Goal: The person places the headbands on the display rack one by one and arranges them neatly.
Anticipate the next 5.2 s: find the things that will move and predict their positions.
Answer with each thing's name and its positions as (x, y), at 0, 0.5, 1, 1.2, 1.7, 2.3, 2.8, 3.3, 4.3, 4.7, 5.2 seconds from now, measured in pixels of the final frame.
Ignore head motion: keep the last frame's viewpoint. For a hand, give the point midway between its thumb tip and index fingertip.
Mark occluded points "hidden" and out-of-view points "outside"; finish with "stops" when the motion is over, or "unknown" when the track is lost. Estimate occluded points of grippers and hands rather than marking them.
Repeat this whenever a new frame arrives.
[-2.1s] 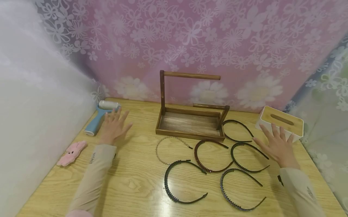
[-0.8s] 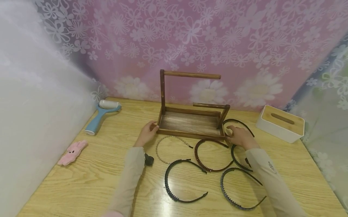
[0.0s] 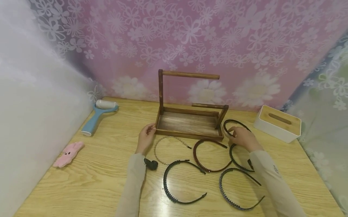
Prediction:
dark speckled toothed headband: (235, 126) (233, 125) (236, 120) (238, 120) (242, 119) (243, 119) (247, 121) (248, 121) (247, 121) (249, 119) (245, 111)
right hand: (232, 134) (235, 133) (240, 122) (241, 121) (243, 122) (247, 122) (251, 122) (253, 122) (251, 124) (250, 121) (249, 108)

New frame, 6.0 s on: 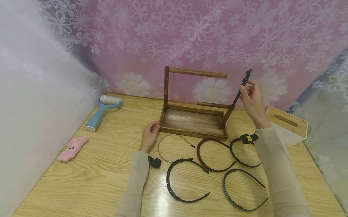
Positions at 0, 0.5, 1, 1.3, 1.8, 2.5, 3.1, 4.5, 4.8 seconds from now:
dark speckled toothed headband: (244, 83) (218, 81) (189, 79) (177, 78) (170, 80) stops
black toothed headband: (243, 153) (243, 153) (243, 153) (243, 153) (243, 153) (243, 153) (243, 153) (247, 148) (247, 139)
right hand: (247, 83) (221, 78) (193, 76) (181, 75) (174, 78) (189, 108) (230, 130) (245, 160) (250, 147)

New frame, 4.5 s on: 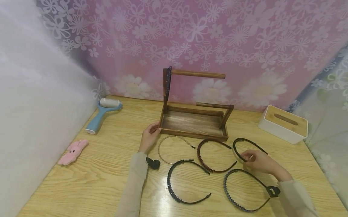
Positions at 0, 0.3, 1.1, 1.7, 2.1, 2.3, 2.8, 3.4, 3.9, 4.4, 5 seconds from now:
black toothed headband: (246, 149) (246, 140) (253, 114) (247, 90) (230, 78) (218, 77) (183, 81) (173, 83) stops
right hand: (245, 160) (250, 147) (258, 112) (252, 86) (233, 74) (220, 73) (188, 77) (178, 79) (180, 104) (196, 138) (209, 167)

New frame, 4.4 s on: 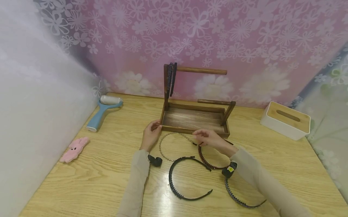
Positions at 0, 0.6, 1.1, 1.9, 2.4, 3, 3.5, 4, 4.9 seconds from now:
dark red toothed headband: (213, 154) (213, 151) (213, 148) (221, 142) (223, 139) (231, 126) (240, 100) (237, 79) (189, 78)
right hand: (197, 135) (211, 164) (215, 161) (226, 143) (230, 130) (241, 114) (253, 92) (244, 75) (196, 74)

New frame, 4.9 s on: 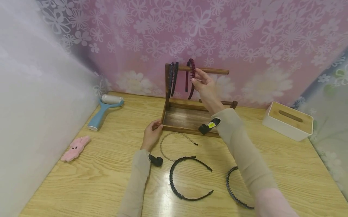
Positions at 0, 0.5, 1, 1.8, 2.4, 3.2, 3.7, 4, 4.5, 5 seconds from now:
dark red toothed headband: (191, 77) (182, 78) stops
thin gold headband: (177, 147) (177, 147) (177, 147) (177, 147) (175, 143) (172, 139) (190, 142) (197, 141) (217, 134) (244, 123)
right hand: (197, 73) (186, 76) (185, 88) (171, 141) (171, 158) (172, 152) (188, 142) (200, 136) (225, 130) (253, 119)

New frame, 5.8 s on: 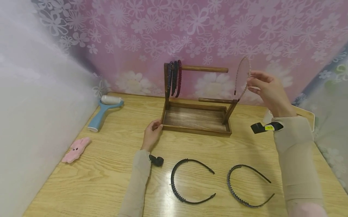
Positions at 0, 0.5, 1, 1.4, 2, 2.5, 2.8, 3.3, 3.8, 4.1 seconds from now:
thin gold headband: (243, 77) (215, 77) (185, 76) (183, 78) stops
right hand: (250, 77) (218, 74) (190, 78) (187, 82) (192, 111) (212, 132) (222, 148) (235, 182) (243, 202) (242, 193)

